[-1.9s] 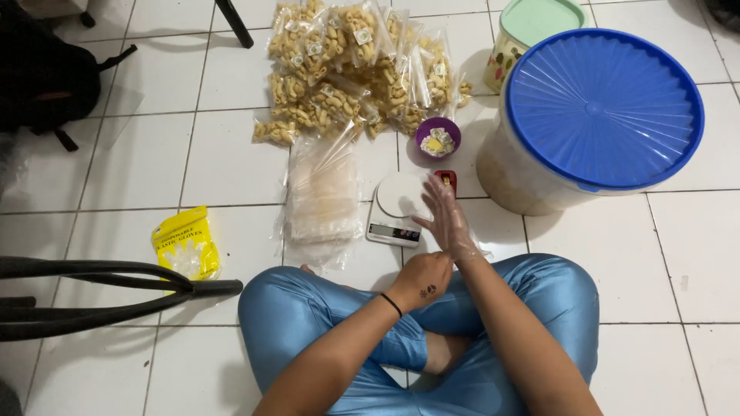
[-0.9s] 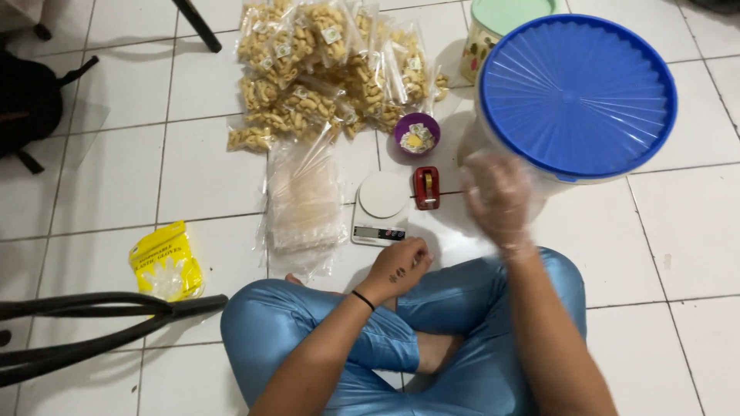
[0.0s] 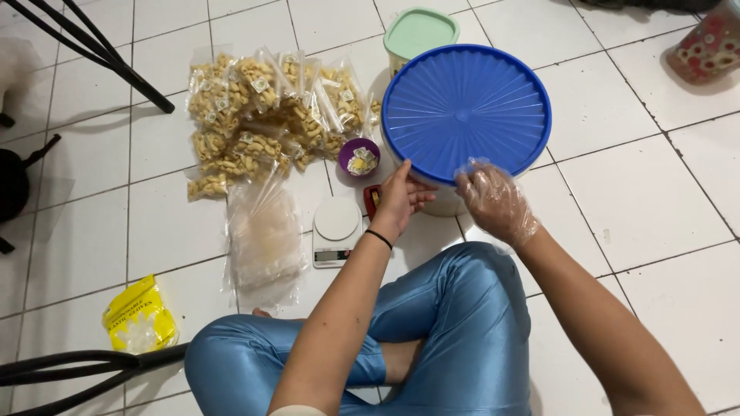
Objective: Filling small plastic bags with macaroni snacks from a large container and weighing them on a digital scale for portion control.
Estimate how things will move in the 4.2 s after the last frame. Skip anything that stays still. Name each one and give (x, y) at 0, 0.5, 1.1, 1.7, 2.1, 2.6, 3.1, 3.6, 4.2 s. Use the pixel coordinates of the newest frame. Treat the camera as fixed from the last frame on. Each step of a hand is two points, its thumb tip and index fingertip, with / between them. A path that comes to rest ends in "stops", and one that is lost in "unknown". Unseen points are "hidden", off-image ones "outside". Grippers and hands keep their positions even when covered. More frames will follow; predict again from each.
round blue lid: (466, 113) (471, 105) (551, 50) (582, 188) (467, 193) (457, 198) (457, 189) stops
large translucent tub of macaroni: (460, 139) (453, 143) (471, 127) (466, 112) (466, 111) (464, 124) (469, 117) (455, 139) (455, 139)
left hand: (407, 160)/(417, 171) (407, 170)/(421, 187) (425, 163)/(404, 162) (411, 153)/(402, 141) (410, 151)/(392, 142) (418, 157)/(390, 155) (428, 152)/(398, 155) (368, 217)/(365, 220) (251, 207)/(252, 210)
right hand: (450, 180)/(458, 174) (482, 158)/(486, 148) (602, 77)/(592, 84) (623, 235)/(615, 231) (505, 218)/(501, 214) (477, 214)/(494, 206) (498, 204)/(513, 197) (466, 220)/(459, 212) (294, 201)/(302, 186)

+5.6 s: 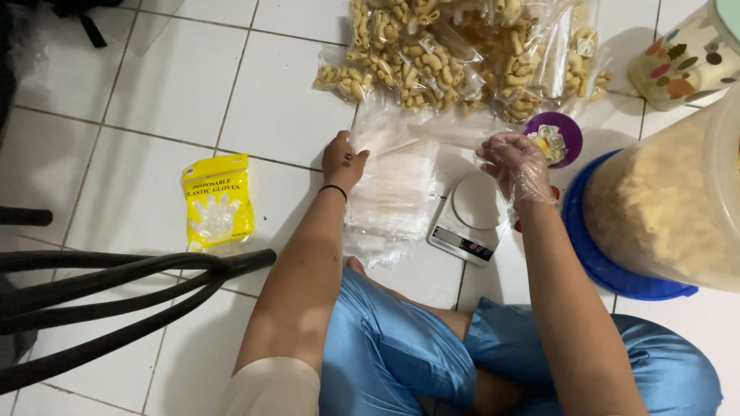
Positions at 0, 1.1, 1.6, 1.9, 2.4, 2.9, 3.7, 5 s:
small clear plastic bag: (445, 133) (503, 99) (450, 110) (451, 75) (393, 161) (386, 167) (372, 167) (376, 177)
left hand: (365, 151)/(346, 138) (381, 146)/(383, 147) (385, 162)/(391, 143) (390, 173)/(401, 172) (390, 235)/(372, 226) (364, 179)/(333, 171) (341, 195)/(329, 183) (354, 144)/(355, 141)
right hand: (494, 146)/(505, 140) (538, 123)/(551, 121) (487, 129)/(499, 126) (477, 118)/(487, 116) (446, 188)/(425, 190) (395, 197)/(413, 166) (387, 209)/(401, 175) (404, 194)/(408, 163)

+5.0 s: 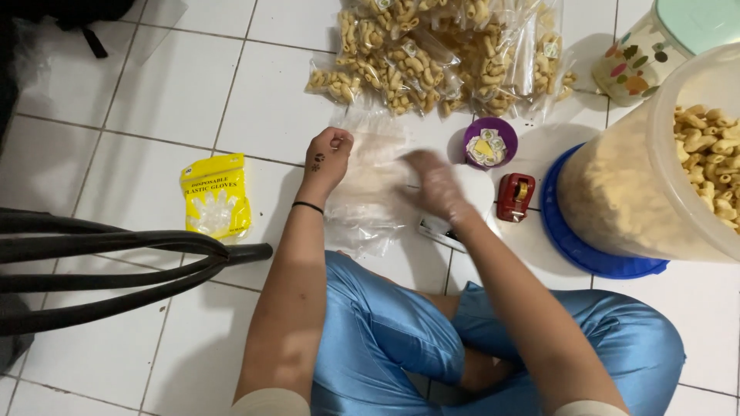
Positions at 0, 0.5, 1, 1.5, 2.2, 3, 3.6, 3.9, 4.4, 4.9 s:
small clear plastic bag: (370, 173) (370, 173) (369, 174) (397, 150) (386, 143) (469, 184) (477, 209) (467, 203) (477, 203) (508, 218)
white digital scale: (465, 206) (465, 206) (465, 206) (465, 206) (442, 194) (474, 211) stops
left hand: (348, 141)/(349, 138) (351, 145)/(352, 145) (355, 153)/(347, 153) (383, 164)/(386, 164) (373, 152)/(378, 157) (438, 178)/(442, 179) (448, 212)/(450, 185) (440, 194)/(442, 194) (449, 178)/(449, 193) (496, 238)/(488, 218)
right hand: (397, 189)/(400, 160) (364, 218)/(359, 211) (371, 212)/(371, 210) (431, 139)/(429, 144) (445, 207)/(455, 168) (495, 224)/(495, 221) (526, 209)/(531, 201) (523, 214)/(523, 198) (531, 200)/(537, 216) (516, 205)/(528, 236)

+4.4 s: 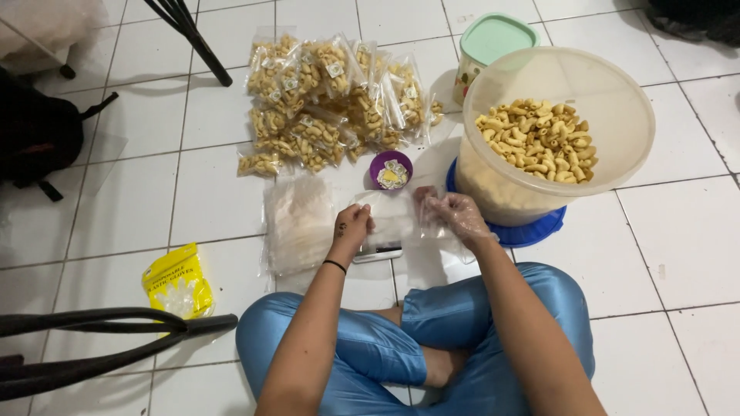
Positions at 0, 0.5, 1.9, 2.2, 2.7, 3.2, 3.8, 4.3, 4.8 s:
small clear plastic bag: (393, 217) (411, 217) (401, 225) (403, 215) (404, 214) (401, 213) (400, 221) (424, 208) (400, 219)
left hand: (368, 205)/(371, 216) (404, 233)/(397, 221) (395, 222)/(392, 226) (389, 223)/(384, 231) (376, 195)/(380, 200) (377, 209)/(381, 214) (378, 210)/(381, 215) (396, 199)/(388, 195) (382, 218)/(381, 204)
right hand: (428, 201)/(437, 212) (412, 205)/(430, 226) (406, 226)/(401, 217) (418, 217)/(415, 213) (423, 205)/(421, 204) (423, 201)/(425, 203) (418, 202)/(437, 218) (425, 202)/(440, 211) (415, 208)/(428, 202)

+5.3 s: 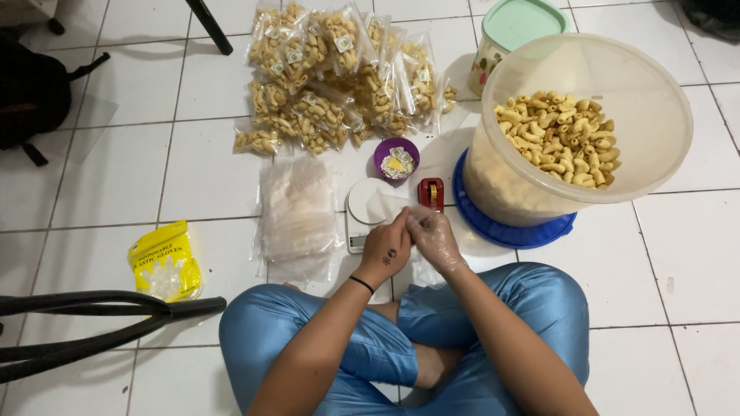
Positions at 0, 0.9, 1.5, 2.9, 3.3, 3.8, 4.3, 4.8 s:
small clear plastic bag: (400, 214) (411, 228) (399, 228) (417, 208) (399, 201) (368, 221) (400, 233) (433, 226)
left hand: (402, 229)/(405, 209) (420, 247)/(429, 229) (380, 213)/(389, 222) (378, 208)/(383, 210) (379, 206)/(385, 212) (400, 209)/(396, 208) (404, 218)/(395, 217) (406, 222)/(415, 203)
right hand: (407, 221)/(397, 214) (399, 247)/(409, 211) (399, 220)/(393, 221) (489, 223)/(479, 196) (530, 204)/(536, 181) (507, 199)/(523, 182) (412, 230)/(419, 225) (449, 224)/(455, 228)

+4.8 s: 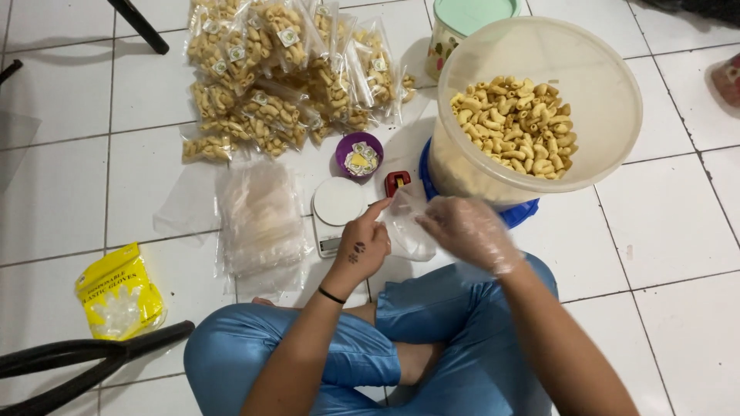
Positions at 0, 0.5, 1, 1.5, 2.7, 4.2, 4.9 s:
small clear plastic bag: (408, 225) (400, 225) (426, 217) (446, 213) (365, 253) (367, 233) (389, 216)
handful of macaroni snacks: hidden hidden hidden (495, 175) (370, 213) (361, 222) (388, 214)
left hand: (380, 224)/(388, 202) (393, 200)/(392, 216) (423, 195)/(423, 201) (427, 191)/(432, 183) (348, 213)/(362, 217) (348, 202)/(359, 195) (337, 185)/(352, 174)
right hand: (424, 223)/(431, 225) (498, 201)/(504, 205) (489, 195)/(469, 144) (501, 194)/(493, 180) (365, 229)/(346, 204) (374, 224)/(360, 198) (414, 187)/(405, 183)

